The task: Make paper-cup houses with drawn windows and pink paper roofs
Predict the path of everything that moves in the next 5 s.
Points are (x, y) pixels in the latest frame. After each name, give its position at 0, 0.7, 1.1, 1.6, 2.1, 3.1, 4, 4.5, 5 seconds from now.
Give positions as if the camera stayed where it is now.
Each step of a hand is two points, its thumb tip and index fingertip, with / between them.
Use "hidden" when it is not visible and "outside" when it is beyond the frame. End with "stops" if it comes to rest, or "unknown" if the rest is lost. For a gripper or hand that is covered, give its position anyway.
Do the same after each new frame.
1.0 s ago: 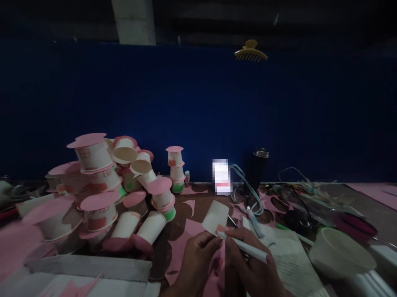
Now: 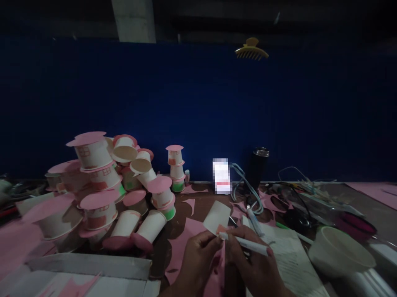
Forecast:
white paper cup with drawn door: (218, 218) (219, 219) (218, 220) (225, 223) (229, 230) (211, 225) stops
white marker with pink end: (247, 243) (249, 241) (251, 242) (254, 224) (255, 227) (262, 229) (239, 249) (238, 249) (239, 252)
left hand: (225, 237)/(224, 245) (226, 239)/(223, 247) (224, 237)/(223, 244) (221, 239)/(219, 233) (239, 261)/(240, 235) (227, 244)/(225, 237) (231, 252)/(226, 251) (232, 250)/(229, 249) (230, 251)/(226, 248)
right hand: (229, 236)/(225, 237) (233, 233)/(229, 232) (235, 235)/(231, 231) (245, 213)/(239, 207) (243, 214)/(236, 208) (246, 220)/(244, 207) (223, 250)/(216, 243) (222, 251)/(215, 245) (223, 250)/(213, 245)

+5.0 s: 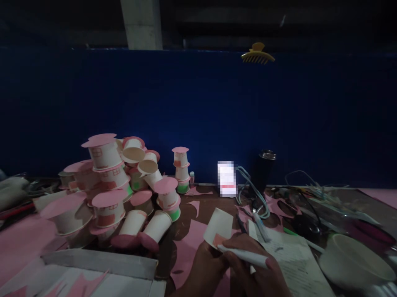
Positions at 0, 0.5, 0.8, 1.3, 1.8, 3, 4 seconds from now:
white marker with pink end: (246, 256) (245, 257) (260, 247) (250, 249) (249, 250) (264, 236) (264, 236)
left hand: (236, 255)/(232, 251) (237, 256)/(233, 251) (235, 245)/(230, 251) (234, 246)/(231, 252) (236, 249)/(233, 252) (235, 246)/(236, 235) (236, 248)/(238, 239)
right hand: (230, 253)/(220, 247) (229, 256)/(222, 247) (241, 247)/(235, 242) (234, 248)/(228, 245) (233, 249)/(227, 244) (249, 232)/(243, 221) (248, 231)/(242, 221)

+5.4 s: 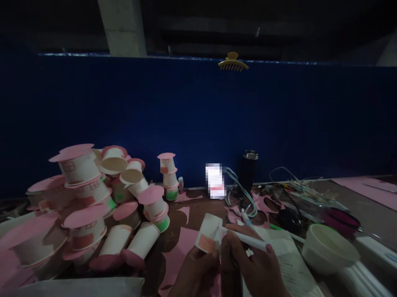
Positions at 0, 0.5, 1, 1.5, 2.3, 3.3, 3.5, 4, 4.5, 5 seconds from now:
white paper cup with drawn door: (209, 233) (209, 233) (209, 232) (213, 235) (213, 241) stops
white marker with pink end: (246, 239) (245, 239) (249, 235) (253, 232) (242, 231) (250, 240) stops
left hand: (222, 251)/(222, 246) (222, 250)/(221, 244) (212, 247)/(208, 245) (214, 248)/(210, 249) (222, 252)/(222, 244) (221, 252)/(224, 245) (222, 253)/(223, 245) (220, 251)/(220, 247) (219, 250)/(217, 249) (217, 250)/(213, 252)
right hand: (236, 233)/(226, 232) (231, 237)/(224, 235) (235, 231)/(230, 225) (241, 224)/(237, 211) (231, 224)/(228, 215) (233, 238)/(228, 230) stops

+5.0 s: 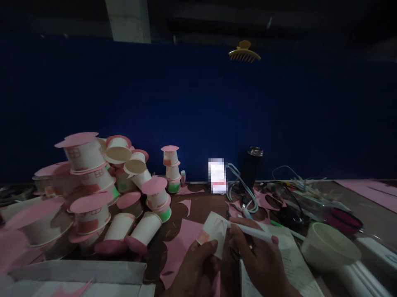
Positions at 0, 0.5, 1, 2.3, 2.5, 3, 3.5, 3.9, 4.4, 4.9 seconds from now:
white marker with pink end: (251, 231) (250, 231) (249, 232) (255, 235) (252, 237) (248, 239) stops
right hand: (235, 230)/(231, 224) (234, 229)/(230, 224) (233, 230)/(229, 225) (237, 231)/(232, 224) (234, 233)/(229, 226) (231, 236)/(226, 226) (230, 237)/(225, 228) (230, 236)/(225, 230) stops

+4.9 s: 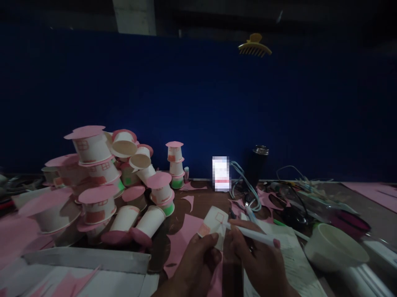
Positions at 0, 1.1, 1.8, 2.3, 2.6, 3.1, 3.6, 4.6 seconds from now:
white marker with pink end: (251, 233) (256, 235) (254, 234) (258, 236) (259, 235) (256, 235) stops
left hand: (218, 235)/(214, 238) (215, 234)/(212, 238) (218, 235)/(215, 237) (217, 234)/(214, 239) (219, 236)/(216, 236) (223, 238)/(224, 231) (224, 239)/(225, 231) (222, 238)/(219, 234)

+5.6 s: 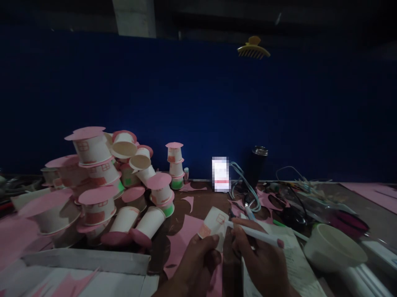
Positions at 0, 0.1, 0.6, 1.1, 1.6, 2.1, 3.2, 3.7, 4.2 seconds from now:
white marker with pink end: (255, 233) (255, 233) (259, 234) (258, 233) (257, 234) (255, 235) hidden (237, 230) (240, 230)
left hand: (220, 237)/(215, 239) (219, 237)/(214, 238) (220, 237)/(218, 236) (222, 238)/(220, 234) (222, 239)/(221, 234) (222, 237)/(221, 235) (222, 237)/(218, 235) (231, 240)/(228, 237) (208, 223)/(219, 231)

